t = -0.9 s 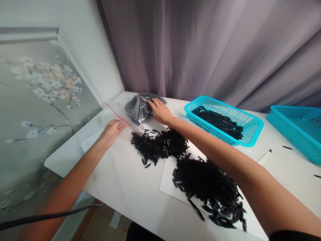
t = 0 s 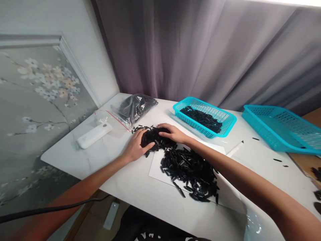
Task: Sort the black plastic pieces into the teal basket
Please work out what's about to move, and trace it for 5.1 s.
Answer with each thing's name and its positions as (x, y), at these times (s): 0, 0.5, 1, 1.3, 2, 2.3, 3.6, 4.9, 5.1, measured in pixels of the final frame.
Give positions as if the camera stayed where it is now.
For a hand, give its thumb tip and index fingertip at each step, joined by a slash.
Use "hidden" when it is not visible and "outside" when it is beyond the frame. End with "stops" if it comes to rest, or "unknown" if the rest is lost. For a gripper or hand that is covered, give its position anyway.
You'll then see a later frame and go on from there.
pile of black plastic pieces: (156, 139) (164, 144) (171, 149) (172, 147) (184, 155) stops
left hand: (153, 142)/(148, 130) (163, 151)/(159, 133) (163, 145)/(162, 138) (168, 144)/(168, 132) (194, 141)/(195, 138) (191, 139)/(192, 139) (192, 139)/(192, 137) (189, 146)/(192, 141) (191, 141)/(192, 140)
right hand: (158, 134)/(156, 129) (169, 150)/(164, 136) (193, 166)/(188, 154) (198, 157)/(194, 152) (189, 143)/(185, 142) (191, 143)/(187, 142) (194, 141)/(191, 142) stops

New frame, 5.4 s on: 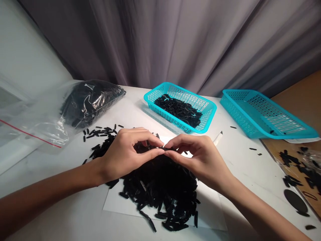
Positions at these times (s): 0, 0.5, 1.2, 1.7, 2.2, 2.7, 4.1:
left hand: (163, 150)/(162, 148) (162, 149)/(161, 147) (161, 149)/(161, 147) (160, 146)/(161, 138) (164, 150)/(164, 147) (161, 147)/(167, 144) (160, 143)/(160, 144)
right hand: (165, 152)/(164, 152) (164, 155)/(165, 152) (166, 155)/(168, 151) (188, 123)/(190, 122) (167, 140)/(167, 139) (168, 145)/(163, 136) (168, 145)/(167, 149)

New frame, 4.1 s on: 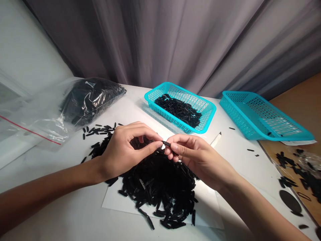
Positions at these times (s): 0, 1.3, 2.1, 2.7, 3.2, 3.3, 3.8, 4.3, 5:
left hand: (160, 142)/(161, 143) (161, 146)/(167, 138) (161, 143)/(162, 142) (162, 144)/(161, 144) (162, 145)/(165, 139) (163, 147)/(168, 139) (164, 149)/(168, 149) (162, 146)/(164, 146) (163, 149)/(162, 149)
right hand: (169, 144)/(167, 148) (167, 143)/(159, 132) (166, 148)/(166, 144) (167, 146)/(167, 148) (185, 124)/(185, 121) (170, 140)/(173, 131) (162, 157)/(169, 144) (167, 151)/(170, 151) (169, 151)/(173, 151)

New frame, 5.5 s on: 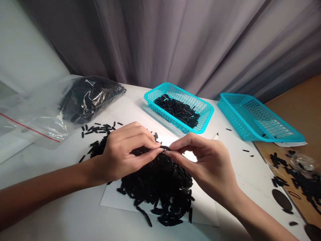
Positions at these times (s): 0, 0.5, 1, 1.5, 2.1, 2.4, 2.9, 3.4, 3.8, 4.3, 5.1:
small black plastic piece: hidden hidden hidden (158, 151) (165, 149) (164, 151) (161, 143) (163, 143) (164, 144) (175, 128) hidden
left hand: (159, 147)/(156, 149) (161, 150)/(154, 156) (157, 169)/(158, 153) (154, 153)/(156, 151) (160, 148)/(162, 147) (159, 148)/(162, 146) (160, 145)/(159, 144) (161, 144)/(160, 142) (162, 145)/(159, 143) (163, 146)/(162, 136) (159, 143)/(162, 145)
right hand: (168, 152)/(172, 153) (169, 158)/(178, 167) (191, 124)/(194, 110) (160, 154)/(158, 154) (164, 146)/(162, 144) (163, 147)/(160, 145) (163, 144)/(163, 145) (164, 143)/(164, 147) (164, 145)/(165, 147) (181, 126)/(180, 126) (164, 146)/(159, 139)

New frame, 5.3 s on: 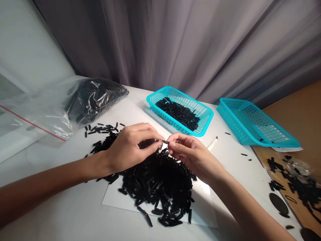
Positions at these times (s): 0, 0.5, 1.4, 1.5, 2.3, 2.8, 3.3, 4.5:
small handful of black plastic pieces: hidden hidden (170, 149) (168, 153) (166, 156) hidden hidden hidden
left hand: (161, 142)/(165, 141) (163, 143)/(163, 144) (165, 153)/(174, 141) (165, 155)/(172, 148) (160, 148)/(164, 148) (160, 149)/(166, 145) (163, 150)/(164, 141) (160, 142)/(161, 140)
right hand: (168, 142)/(169, 145) (170, 139)/(171, 149) (180, 127)/(162, 136) (178, 129)/(159, 138) (162, 144)/(157, 148) (162, 151)/(159, 148) (164, 149)/(158, 150) (222, 129)/(227, 126)

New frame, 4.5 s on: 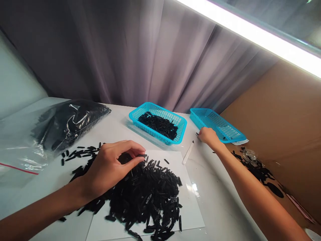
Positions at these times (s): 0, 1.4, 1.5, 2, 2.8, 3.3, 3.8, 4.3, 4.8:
small handful of black plastic pieces: hidden (168, 150) (168, 151) (166, 153) (170, 148) (168, 152) (168, 152) (168, 152) (159, 156)
left hand: (143, 156)/(144, 153) (139, 152)/(138, 144) (139, 152)/(138, 145) (136, 150)/(138, 151) (140, 153)/(140, 145) (140, 154)/(139, 145) (141, 155)/(140, 143) (140, 155)/(139, 143) (142, 156)/(142, 145)
right hand: (196, 134)/(199, 131) (146, 151)/(145, 150) (146, 152)/(146, 151) (144, 153)/(144, 152) (149, 146)/(148, 142) (146, 151)/(146, 152) (146, 151)/(145, 154) (146, 152)/(146, 154) (170, 120)/(167, 121)

